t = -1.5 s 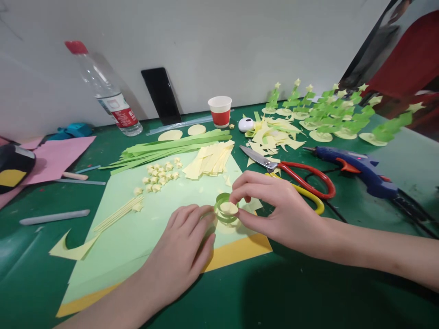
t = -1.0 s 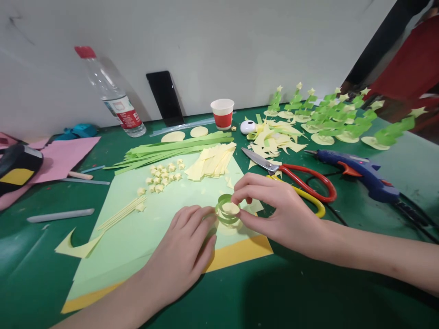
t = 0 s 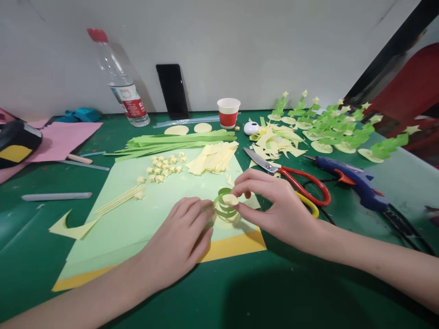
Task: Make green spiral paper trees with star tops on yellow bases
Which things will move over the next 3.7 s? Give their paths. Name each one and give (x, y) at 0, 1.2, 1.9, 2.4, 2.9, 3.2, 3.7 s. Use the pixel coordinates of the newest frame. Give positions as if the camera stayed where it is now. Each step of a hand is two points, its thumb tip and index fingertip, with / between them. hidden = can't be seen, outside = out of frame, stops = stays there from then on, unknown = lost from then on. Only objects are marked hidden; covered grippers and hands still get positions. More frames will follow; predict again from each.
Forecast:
left hand: (211, 229)/(218, 220) (215, 239)/(230, 236) (214, 239)/(230, 234) (213, 239)/(231, 233) (209, 210)/(219, 187) (222, 217)/(244, 191) (226, 222)/(241, 211)

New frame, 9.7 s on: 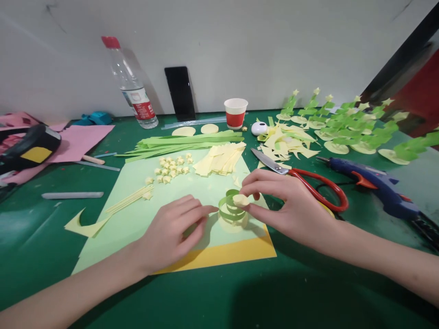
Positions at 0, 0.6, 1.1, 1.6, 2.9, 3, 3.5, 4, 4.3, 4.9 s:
green spiral paper tree with star and yellow base: (233, 209) (233, 209) (234, 209) (234, 204) (228, 189) stops
left hand: (206, 217)/(217, 215) (212, 224)/(213, 232) (213, 236)/(225, 236) (210, 235)/(221, 233) (210, 221)/(226, 212) stops
right hand: (241, 202)/(239, 209) (244, 202)/(238, 211) (246, 201)/(240, 210) (246, 193)/(246, 203) (234, 183)/(233, 191) (234, 185)/(233, 191) (233, 185)/(233, 190) (236, 182)/(237, 192) (235, 184)/(236, 194) (232, 185)/(231, 191)

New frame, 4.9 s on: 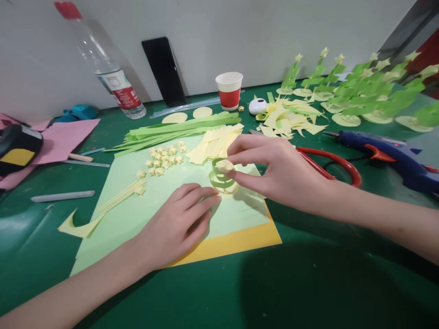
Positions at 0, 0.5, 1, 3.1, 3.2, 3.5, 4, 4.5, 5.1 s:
green spiral paper tree with star and yellow base: (223, 175) (223, 176) (223, 173) (219, 174) (219, 175) (220, 174) (223, 176) (237, 149) (226, 164)
left hand: (208, 211)/(223, 203) (201, 189)/(207, 182) (226, 174)/(222, 165) (218, 166)/(216, 173) (220, 164)/(218, 173) (218, 164)/(218, 170) (210, 162)/(209, 152) (234, 202)/(214, 203) (210, 208)/(205, 216)
right hand: (228, 172)/(227, 178) (228, 172)/(225, 178) (229, 168)/(221, 176) (260, 186)/(272, 198) (237, 161)/(241, 172) (226, 165)/(220, 168) (224, 161)/(222, 167) (249, 102)/(275, 129) (240, 150)/(239, 158)

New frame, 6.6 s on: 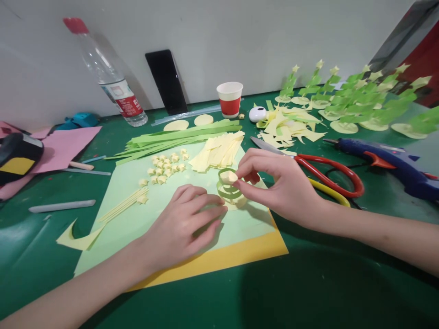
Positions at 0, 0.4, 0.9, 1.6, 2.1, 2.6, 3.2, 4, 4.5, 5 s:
green spiral paper tree with star and yellow base: (231, 187) (230, 186) (233, 187) (232, 189) (229, 191) (229, 191) (228, 190) (253, 184) (282, 189) (276, 191)
left hand: (218, 218)/(229, 215) (218, 218)/(228, 217) (213, 218)/(225, 216) (215, 217)/(225, 216) (216, 218)/(226, 216) (218, 218)/(228, 216) (213, 216)/(224, 218) (211, 217)/(216, 223) (211, 215)/(219, 219) unknown
right hand: (234, 181)/(236, 190) (235, 181)/(229, 183) (252, 173)/(236, 176) (236, 182)/(227, 174) (232, 187)/(220, 181) (233, 188)/(220, 183) (264, 195)/(255, 178) (261, 174)/(259, 174) (288, 156)/(274, 164) (281, 169)/(262, 178)

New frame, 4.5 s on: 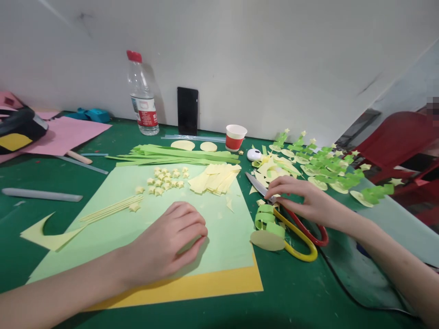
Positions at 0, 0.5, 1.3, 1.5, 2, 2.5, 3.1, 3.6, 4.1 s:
green spiral paper tree with star and yellow base: (267, 226) (261, 226) (234, 191) (220, 192) (215, 191) (214, 216) (208, 219) (208, 206) (221, 228)
pale yellow paper disc: (209, 146) (209, 146) (209, 146) (209, 146) (209, 146) (209, 146) (205, 143) (242, 206) (227, 288)
right hand: (275, 198)/(263, 202) (268, 207)/(251, 212) (235, 219)/(232, 221) (220, 223)/(222, 226) (206, 222)/(208, 220) (209, 149)/(209, 149) (201, 138)/(204, 138) (245, 199)/(245, 196) (341, 227)/(367, 240)

